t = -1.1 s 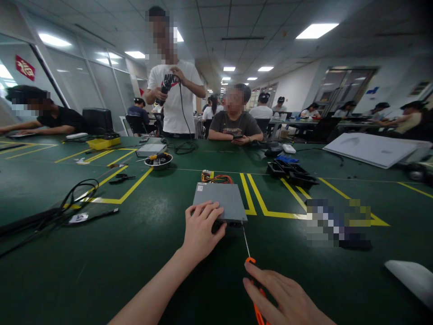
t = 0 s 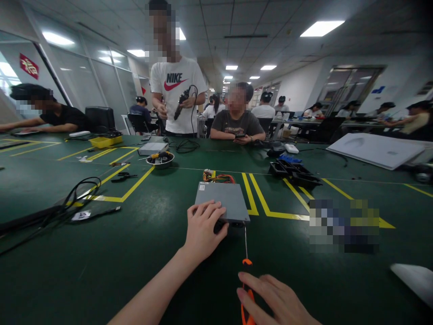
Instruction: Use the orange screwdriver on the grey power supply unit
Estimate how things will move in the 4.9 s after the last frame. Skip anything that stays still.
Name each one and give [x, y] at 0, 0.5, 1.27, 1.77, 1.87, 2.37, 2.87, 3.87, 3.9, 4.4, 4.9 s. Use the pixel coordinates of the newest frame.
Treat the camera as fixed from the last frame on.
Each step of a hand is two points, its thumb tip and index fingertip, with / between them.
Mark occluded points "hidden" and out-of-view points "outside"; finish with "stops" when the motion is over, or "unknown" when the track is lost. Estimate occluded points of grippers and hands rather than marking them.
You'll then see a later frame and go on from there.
orange and black screwdriver: [248, 274] [250, 272] [260, 271] [251, 272] [250, 273] [248, 269] [235, 272] [239, 271] [239, 271] [232, 270] hidden
right hand: outside/[240, 296] outside/[244, 290] [261, 297]/[257, 293] [265, 301]/[251, 296] [261, 299]/[249, 295] [258, 293]/[246, 290] [233, 303]/[227, 291] outside/[235, 289] outside/[234, 288] [240, 319]/[228, 298] unknown

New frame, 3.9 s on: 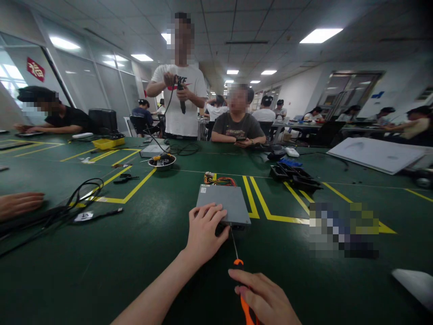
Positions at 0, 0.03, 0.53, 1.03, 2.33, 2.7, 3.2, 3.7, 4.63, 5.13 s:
right hand: outside/[236, 290] outside/[235, 290] [241, 321]/[229, 301] unknown

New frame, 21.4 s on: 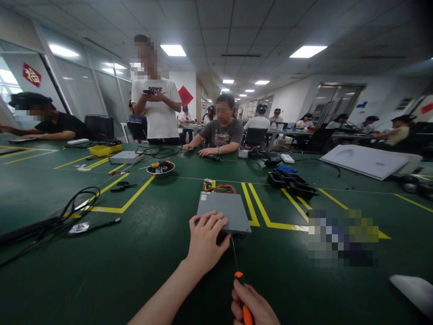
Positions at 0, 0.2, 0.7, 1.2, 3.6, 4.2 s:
orange and black screwdriver: [239, 280] [239, 279] [240, 279] [240, 280] [260, 283] [257, 284]
right hand: [237, 275]/[233, 294] [239, 274]/[229, 286] [240, 275]/[225, 284] [239, 275]/[229, 291] [261, 278]/[248, 285] [258, 276]/[247, 283]

